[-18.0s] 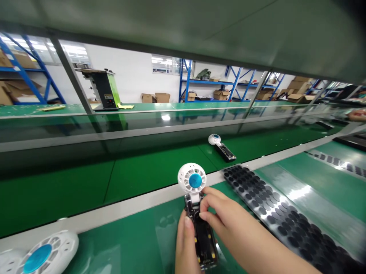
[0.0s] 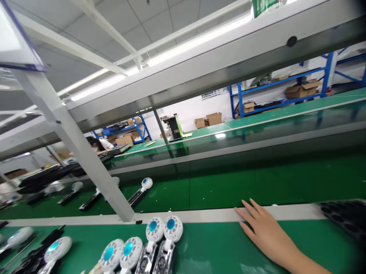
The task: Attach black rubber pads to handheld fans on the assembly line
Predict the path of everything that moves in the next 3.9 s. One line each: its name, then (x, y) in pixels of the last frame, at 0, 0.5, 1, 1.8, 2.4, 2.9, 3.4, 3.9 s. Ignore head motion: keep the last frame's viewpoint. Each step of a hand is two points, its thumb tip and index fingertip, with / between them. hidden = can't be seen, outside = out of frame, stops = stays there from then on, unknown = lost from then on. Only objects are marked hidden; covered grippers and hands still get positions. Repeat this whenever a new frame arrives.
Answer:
white handheld fan with blue center: (140, 193) (146, 191) (151, 189) (309, 252) (284, 246) (286, 246) (286, 246) (286, 239)

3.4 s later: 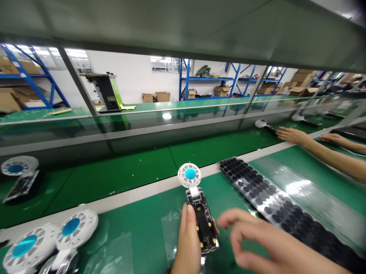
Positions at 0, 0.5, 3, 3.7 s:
white handheld fan with blue center: (197, 207) (199, 202) (193, 157) (185, 137)
white handheld fan with blue center: (21, 179) (21, 179) (21, 179) (114, 152)
left hand: (189, 204)/(202, 210) (189, 204)/(197, 204) unknown
right hand: (234, 256)/(240, 267) (210, 208)/(210, 214) (193, 156)/(193, 150) (172, 143)/(177, 134)

